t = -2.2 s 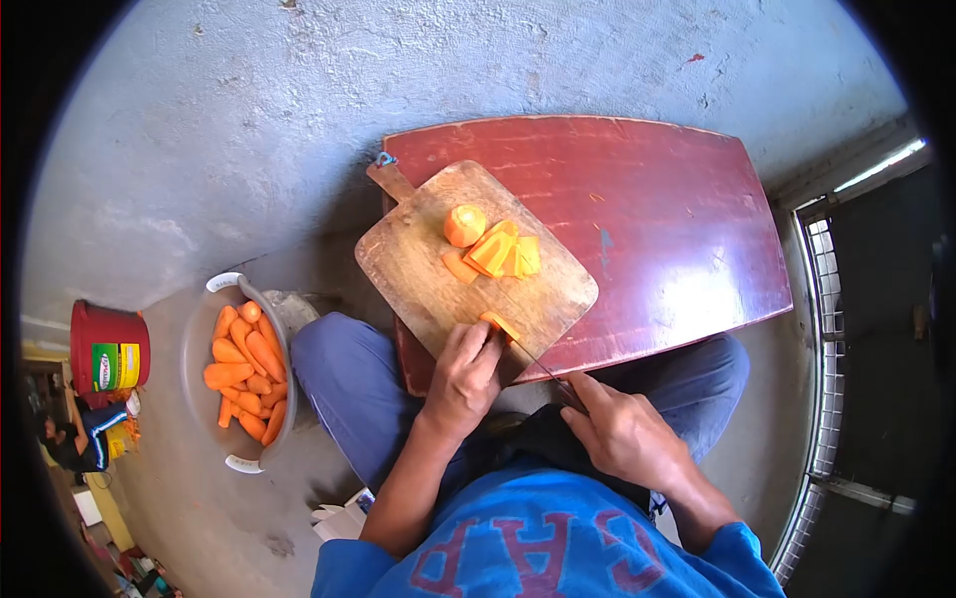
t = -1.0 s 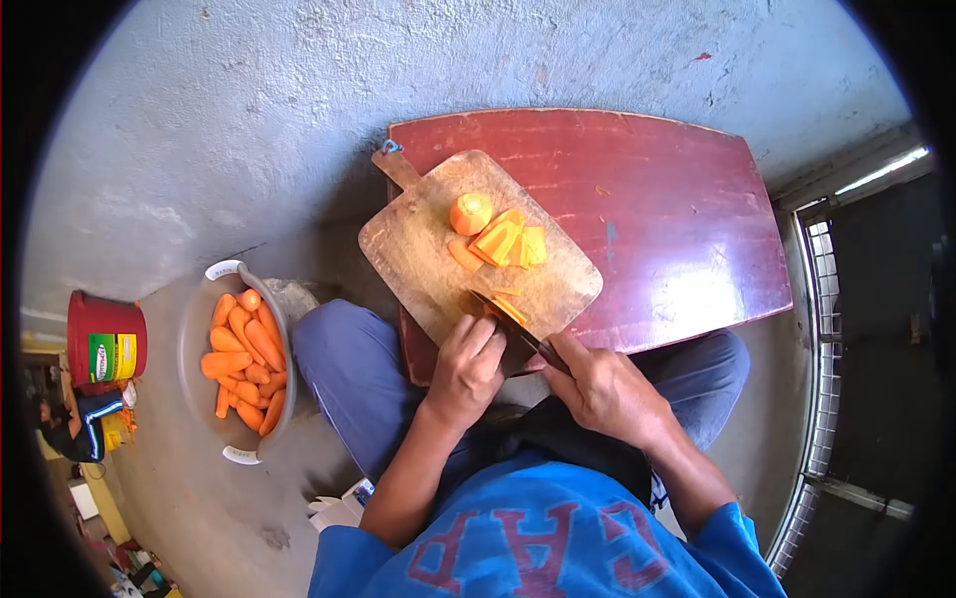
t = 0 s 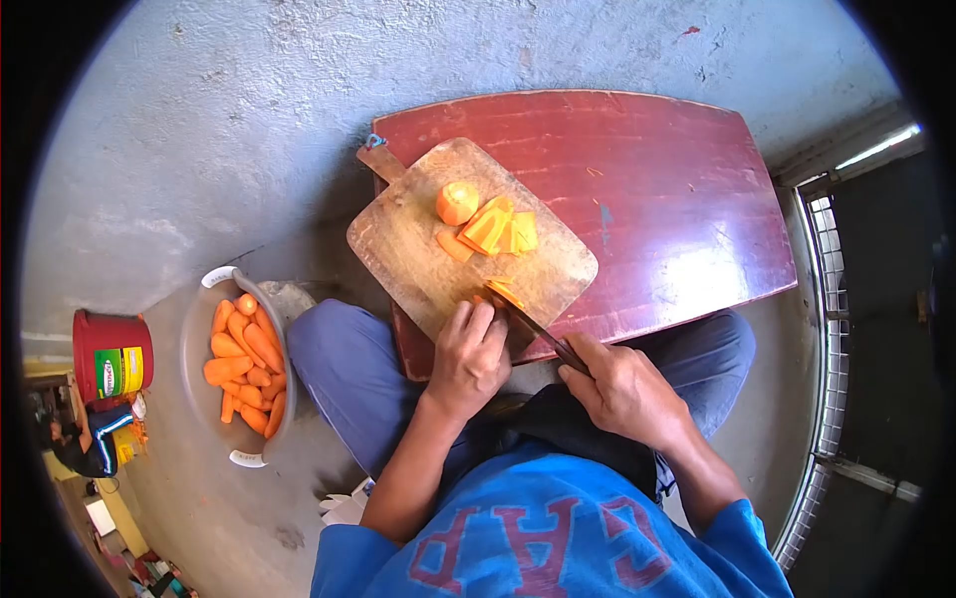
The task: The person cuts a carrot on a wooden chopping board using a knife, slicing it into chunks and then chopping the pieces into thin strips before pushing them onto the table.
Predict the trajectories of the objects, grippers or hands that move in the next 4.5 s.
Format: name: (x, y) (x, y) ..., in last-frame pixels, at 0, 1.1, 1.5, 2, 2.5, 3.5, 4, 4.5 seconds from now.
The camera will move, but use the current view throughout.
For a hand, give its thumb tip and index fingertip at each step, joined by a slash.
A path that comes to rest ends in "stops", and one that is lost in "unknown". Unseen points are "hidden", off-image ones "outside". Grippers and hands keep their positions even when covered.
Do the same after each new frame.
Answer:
cleaver knife with wooden handle: (538, 330) (525, 330) (538, 329) (523, 322) (514, 306) (528, 334) (505, 326) (504, 336)
bunch of thin carrot strips: (500, 295) (508, 301) (508, 297) (509, 298) (508, 287) (526, 272) stops
right hand: (562, 377)/(569, 353) (557, 376)/(563, 354) (562, 370)/(569, 349) (549, 365)/(562, 344) (542, 346)/(555, 329) (554, 376)/(558, 352) (538, 377)/(551, 358) (536, 381)/(549, 362)

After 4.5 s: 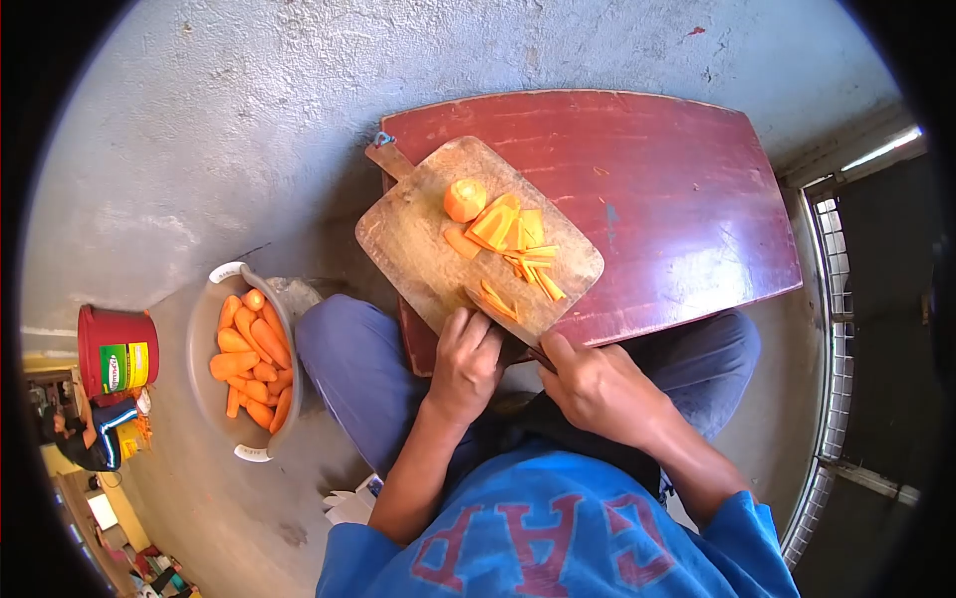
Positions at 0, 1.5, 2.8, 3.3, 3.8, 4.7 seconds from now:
cleaver knife with wooden handle: (511, 332) (514, 339) (518, 338) (522, 335) (511, 351) (688, 260)
left hand: (506, 342)/(504, 328) (492, 346)/(499, 323) (488, 347)/(495, 320) (485, 341)/(495, 315) (443, 305)/(436, 304) (573, 196)/(572, 172)
right hand: (542, 376)/(555, 358) (548, 379)/(557, 359) (550, 380)/(564, 363) (548, 373)/(563, 355) (548, 388)/(556, 364) (704, 275)/(693, 282)

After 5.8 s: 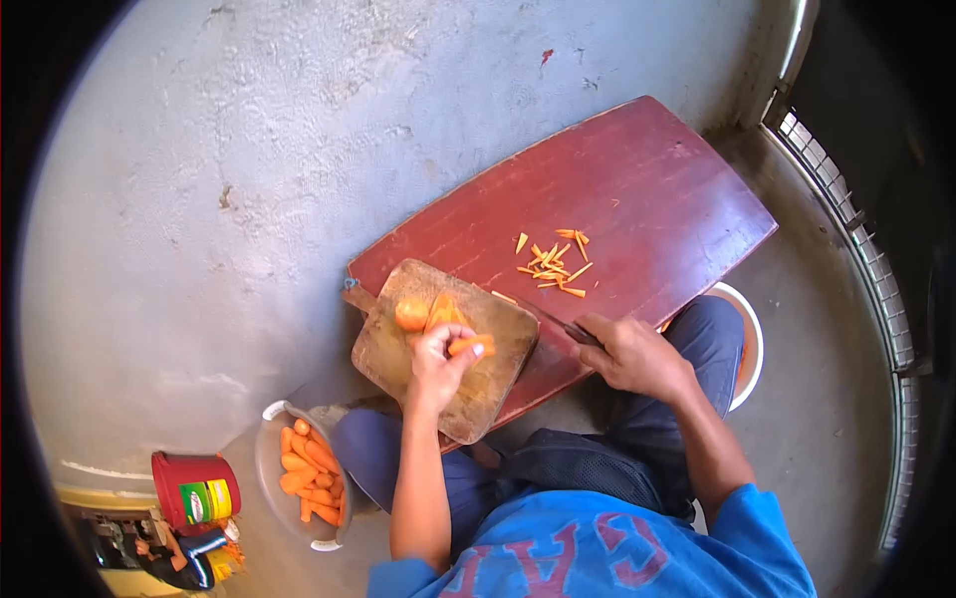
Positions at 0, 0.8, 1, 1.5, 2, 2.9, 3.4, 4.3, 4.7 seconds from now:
cleaver knife with wooden handle: (559, 323) (487, 378) (493, 374) (489, 376) (487, 388) (474, 374) (483, 373) (469, 372) (466, 373)
small stack of carrot slices: (472, 345) (461, 366) (461, 367) (466, 369) (468, 375) (469, 374) (479, 375) stops
left hand: (478, 347)/(470, 336) (465, 381)/(440, 353) (465, 382)/(438, 356) (452, 381)/(450, 367) (463, 397)/(455, 379) (477, 386)/(453, 364) (480, 386)/(464, 367) stops
right hand: (578, 350)/(585, 338) (521, 402)/(530, 388) (526, 405)/(532, 390) (522, 400)/(530, 387) (518, 423)/(523, 406) (509, 408)/(511, 387) (517, 404)/(516, 379) (498, 399)/(501, 378) (494, 398)/(501, 380)

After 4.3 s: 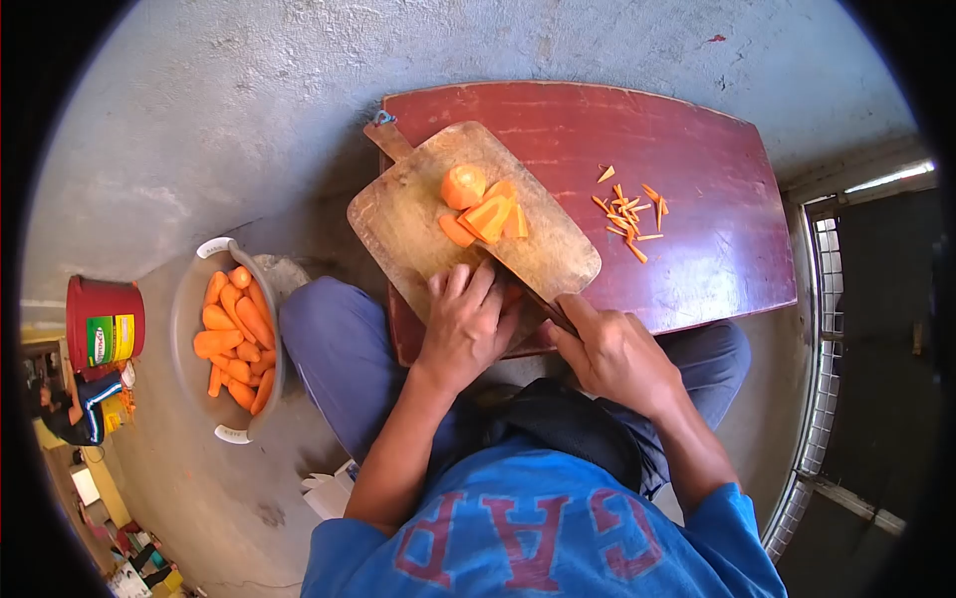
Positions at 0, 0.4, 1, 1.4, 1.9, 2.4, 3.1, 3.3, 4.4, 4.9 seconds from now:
cleaver knife with wooden handle: (529, 293) (528, 293) (543, 295) (543, 311) (546, 322) (602, 243) (623, 275) (614, 268) (548, 228) (572, 248)
wooden chopping board: (474, 235) (474, 235) (474, 235) (474, 235) (474, 235) (475, 242) (484, 282) stops
small stack of carrot slices: (512, 292) (512, 292) (510, 295) (503, 291) (503, 291) (506, 290) (523, 339) (521, 336) (515, 328) (515, 328)
left hand: (514, 306)/(504, 282) (515, 305)/(504, 283) (506, 311)/(501, 279) (500, 313)/(494, 284) (510, 317)/(498, 284) (418, 219)/(371, 187) (519, 366)/(512, 324) (514, 366)/(509, 331) (506, 425)/(482, 408) (539, 466)/(516, 462)
right hand: (554, 339)/(566, 317) (554, 338)/(568, 319) (575, 347)/(586, 333) (568, 366)/(583, 353) (569, 372)/(578, 356) (633, 254)/(613, 255) (652, 296)/(631, 294) (646, 297)/(624, 296) (572, 302)/(568, 256) (596, 409)/(546, 394)

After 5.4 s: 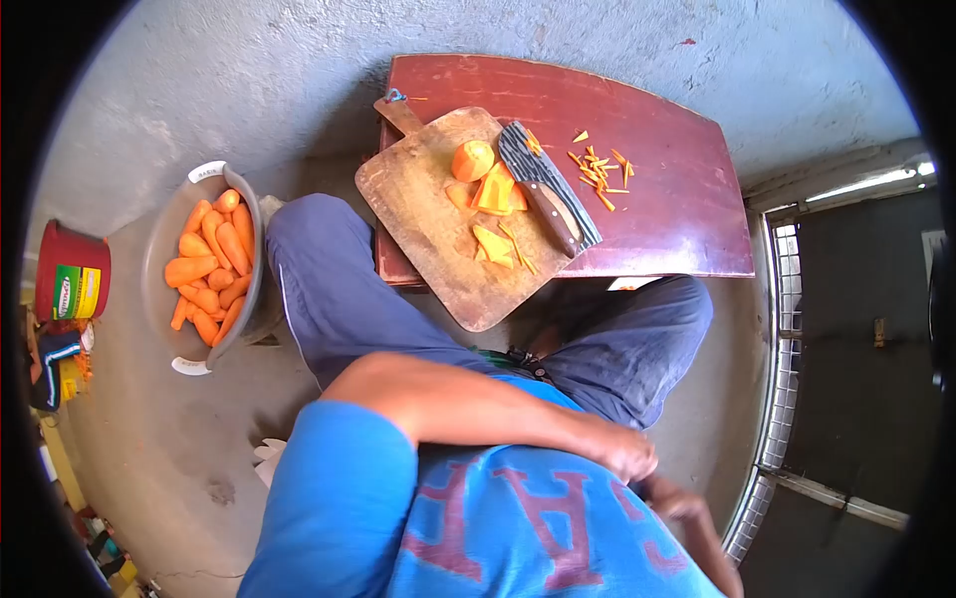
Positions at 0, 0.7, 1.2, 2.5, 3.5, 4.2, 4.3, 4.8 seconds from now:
cleaver knife with wooden handle: (547, 185) (547, 185) (547, 185) (547, 185) (553, 170) (500, 163) (510, 164) (545, 228)
small stack of carrot slices: (493, 245) (493, 245) (493, 245) (493, 245) (493, 245) (493, 245) (493, 245) (487, 226)
left hand: (617, 484)/(623, 475) (514, 426)/(515, 409) (481, 427)/(472, 415) (480, 366)/(485, 354) (489, 204)/(479, 162) (458, 184)/(444, 126) (460, 189)/(443, 130) (486, 241)/(486, 208)
right hand: (625, 530)/(614, 474) (595, 505)/(585, 484) (587, 483)/(582, 468) (590, 344)/(585, 329) (572, 208)/(578, 172) (509, 199)/(515, 157) (525, 201)/(532, 161) (575, 280)/(574, 233)

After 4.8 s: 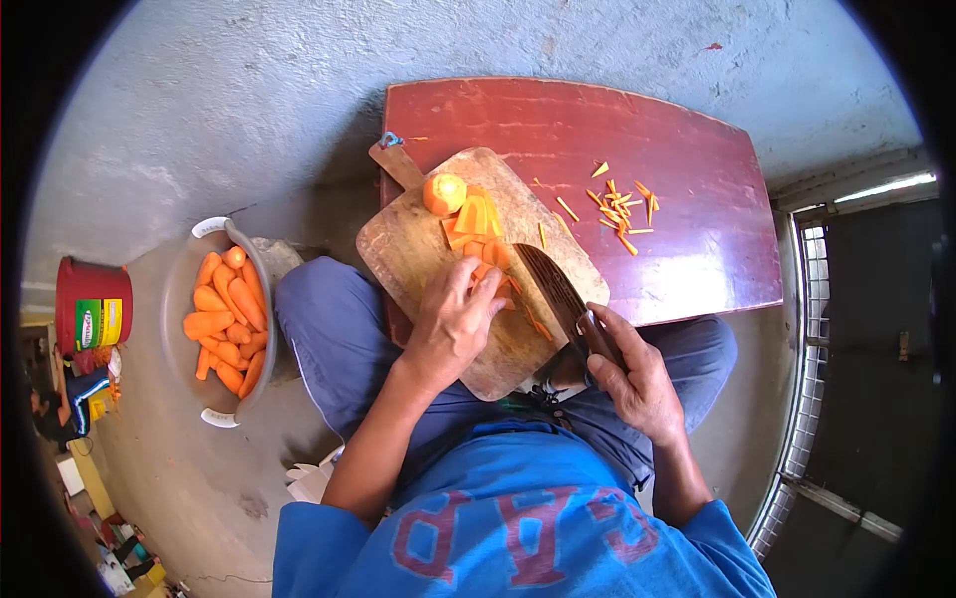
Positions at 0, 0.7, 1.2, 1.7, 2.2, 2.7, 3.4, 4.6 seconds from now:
cleaver knife with wooden handle: (560, 299) (550, 321) (589, 313) (589, 277) (593, 369) (596, 293) (553, 323) (552, 339)
left hand: (499, 308)/(496, 275) (502, 322)/(507, 301) (501, 317)/(505, 299) (499, 320)/(500, 305) (498, 315)/(501, 302) (506, 319)/(502, 302) (491, 317)/(489, 295) (481, 318)/(475, 304)
right hand: (591, 360)/(591, 305) (588, 382)/(587, 332) (630, 356)/(626, 315) (621, 328)/(617, 284) (649, 398)/(631, 361) (627, 320)/(618, 290) (596, 370)/(587, 327) (590, 388)/(587, 343)

